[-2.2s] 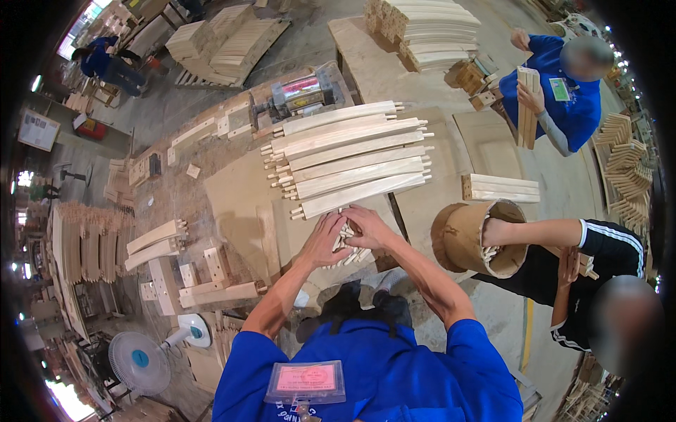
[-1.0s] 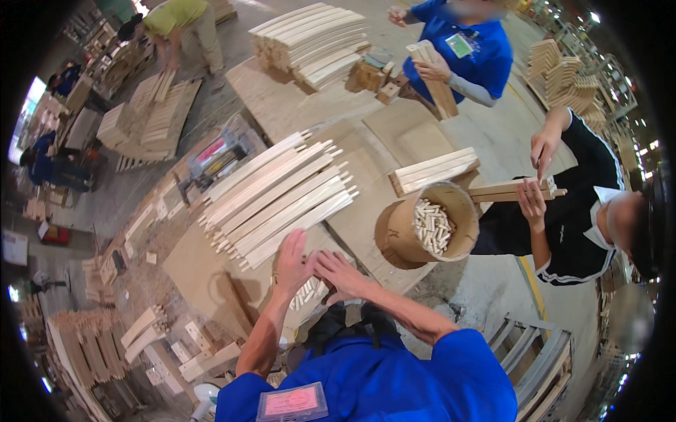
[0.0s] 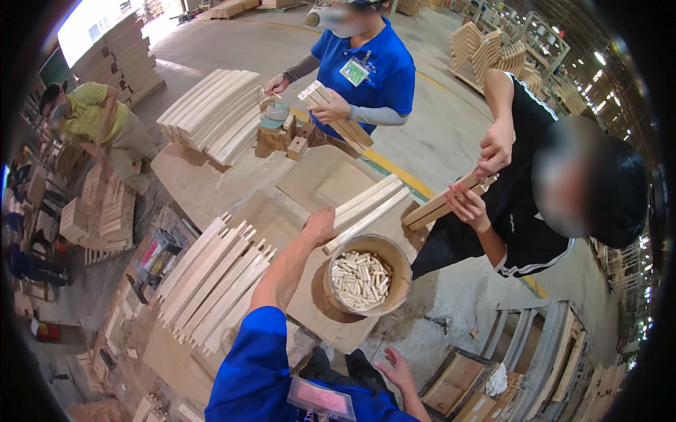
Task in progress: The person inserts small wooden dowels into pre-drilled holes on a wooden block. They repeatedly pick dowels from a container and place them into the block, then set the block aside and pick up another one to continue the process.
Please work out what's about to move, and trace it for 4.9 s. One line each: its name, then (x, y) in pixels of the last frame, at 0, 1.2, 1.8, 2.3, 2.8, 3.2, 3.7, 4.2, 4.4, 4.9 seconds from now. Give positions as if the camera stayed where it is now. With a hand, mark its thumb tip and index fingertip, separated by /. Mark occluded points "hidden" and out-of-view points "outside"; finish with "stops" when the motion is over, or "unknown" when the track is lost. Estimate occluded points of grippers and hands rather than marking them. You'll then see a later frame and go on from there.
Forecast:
pair of drilled wooden blocks: (365, 200) (474, 319) (412, 327) (402, 341) (396, 334) (407, 324) (407, 328) (396, 335) (400, 328) (414, 316)
small wooden dowel: hidden hidden (422, 316) (395, 338) (397, 317) (398, 304) (395, 309) (401, 303) (403, 301) (409, 295)
small wooden dowel: hidden hidden hidden hidden hidden hidden (406, 321) (395, 321) (391, 313) (401, 296)
left hand: (332, 231)/(331, 204) (352, 269)/(349, 264) (416, 314)/(398, 319) (396, 342)/(380, 341) (390, 326)/(385, 323) (346, 270)/(342, 267) (399, 322)/(401, 316) (392, 329)/(391, 324) (384, 316)/(385, 310) (371, 260)/(369, 260)
right hand: (373, 361)/(387, 344) (454, 344)/(461, 313) (406, 345)/(410, 317) (397, 357)/(399, 330) (394, 352)/(398, 327) (399, 342)/(408, 316) (400, 346)/(404, 318) (393, 351)/(400, 325) (396, 346)/(405, 320) (402, 331)/(415, 308)

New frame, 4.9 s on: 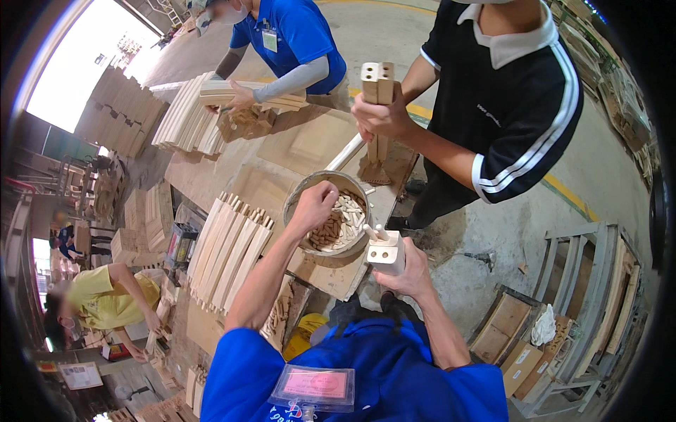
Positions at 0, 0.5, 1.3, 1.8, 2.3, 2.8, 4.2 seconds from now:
pair of drilled wooden blocks: (387, 254) (375, 263) (363, 264) (381, 254) (389, 254) (380, 262) (362, 280)
small wooden dowel: hidden (336, 265) (324, 259) (356, 251) (368, 245) hidden hidden
small wooden dowel: hidden hidden hidden hidden hidden (350, 270) (316, 282)
left hand: (336, 198)/(336, 198) (336, 265)/(338, 263) (334, 263)/(334, 262) (333, 234)/(336, 228) (326, 197)/(326, 196) (341, 282)/(339, 267) (304, 300)/(312, 286)
right hand: (377, 273)/(391, 245) (366, 277)/(378, 250) (359, 279)/(370, 253) (373, 270)/(387, 246) (382, 269)/(397, 245) (375, 276)/(386, 251) (355, 296)/(357, 266)

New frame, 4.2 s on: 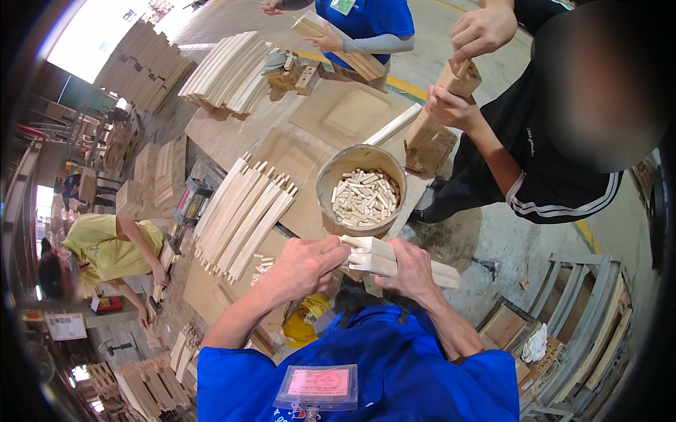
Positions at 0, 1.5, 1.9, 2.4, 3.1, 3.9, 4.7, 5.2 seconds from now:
pair of drilled wooden blocks: (389, 261) (335, 298) (463, 258) (426, 249) (395, 266) (389, 270) (420, 247) (400, 252)
small wooden dowel: hidden hidden hidden hidden (377, 255) hidden (407, 216) (380, 228)
left hand: (332, 271)/(345, 257) (357, 288)/(338, 241) (378, 203)/(376, 195) (380, 200)/(385, 189) (366, 258)/(372, 249) (362, 264)/(376, 248) (372, 192)/(379, 179) (376, 244)/(375, 240)
right hand: (378, 276)/(386, 246) (327, 291)/(324, 240) (422, 276)/(437, 242) (406, 271)/(410, 244) (394, 283)/(389, 252) (395, 285)/(394, 256) (415, 270)/(422, 245) (402, 272)/(401, 244)

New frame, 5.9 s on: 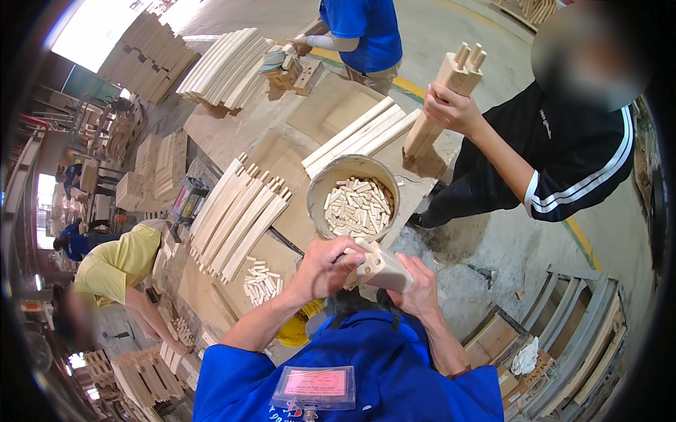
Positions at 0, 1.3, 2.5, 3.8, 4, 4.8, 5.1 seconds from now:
pair of drilled wooden blocks: (382, 269) (405, 247) (414, 265) (392, 268) (388, 271) (396, 281) (386, 284)
small wooden dowel: hidden hidden hidden (366, 259) (354, 259) (347, 268) hidden
left hand: (364, 256)/(363, 253) (376, 238)/(378, 236) (365, 183)/(363, 183) (348, 263)/(360, 249) (348, 279)/(356, 266) (335, 289)/(341, 278) (325, 298)/(332, 285)
right hand: (389, 285)/(397, 255) (404, 265)/(418, 239) (410, 281)/(419, 258) (401, 281)/(401, 262) (397, 285)/(395, 263) (402, 286)/(399, 262) (390, 291)/(386, 267)

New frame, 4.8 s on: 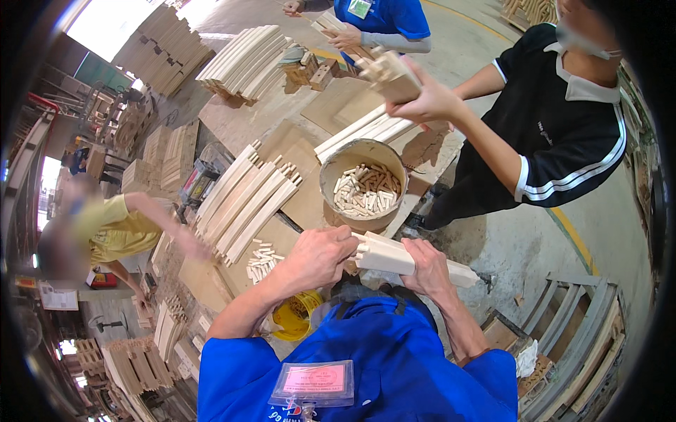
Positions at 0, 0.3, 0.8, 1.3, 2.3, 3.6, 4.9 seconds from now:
pair of drilled wooden blocks: (401, 261) (392, 262) (241, 261) (246, 268) (229, 197) hidden hidden
pair of drilled wooden blocks: (357, 130) (357, 130) (357, 130) (357, 130) (357, 130) (280, 155) (509, 286)
left hand: (344, 259)/(350, 248) (334, 265)/(342, 252) (274, 303)/(252, 294) (263, 251)/(230, 234) (243, 200)/(225, 183) (270, 212)/(267, 193) (363, 198)/(358, 196)
right hand: (407, 266)/(405, 241) (396, 270)/(393, 244) (221, 265)/(224, 253) (303, 218)/(264, 246) (402, 247)/(396, 255) (346, 276)/(351, 245) (447, 290)/(465, 254)

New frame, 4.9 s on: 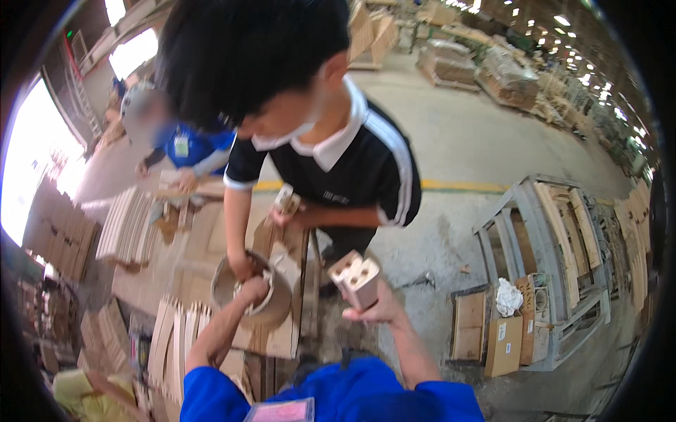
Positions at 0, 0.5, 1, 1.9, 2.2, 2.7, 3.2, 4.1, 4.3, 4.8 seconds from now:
pair of drilled wooden blocks: (357, 281) (333, 298) (304, 322) (329, 308) (322, 306) (315, 307) (309, 312) (329, 305) (322, 304) (316, 297)
small wooden dowel: hidden (256, 293) (256, 322) (302, 295) (295, 293) (284, 297) (276, 305) (302, 288) (293, 287) hidden
small wooden dowel: hidden hidden hidden hidden hidden (264, 309) (265, 311) (298, 297) (290, 295) (284, 288)
left hand: (263, 298)/(259, 298) (256, 292)/(255, 288) (254, 323)/(252, 319) (270, 290)/(263, 293) (266, 280)/(267, 276) (257, 316)/(256, 307) (257, 312)/(257, 310) (281, 292)/(273, 290) (272, 291)/(265, 291) (265, 280)/(265, 281)
right hand: (347, 317)/(343, 284) (334, 329)/(320, 302) (315, 336)/(283, 307) (338, 327)/(322, 298) (328, 323)/(315, 296) (320, 327)/(299, 299) (316, 328)/(293, 298) (331, 327)/(321, 295) (326, 324)/(315, 294) (322, 320)/(310, 289)

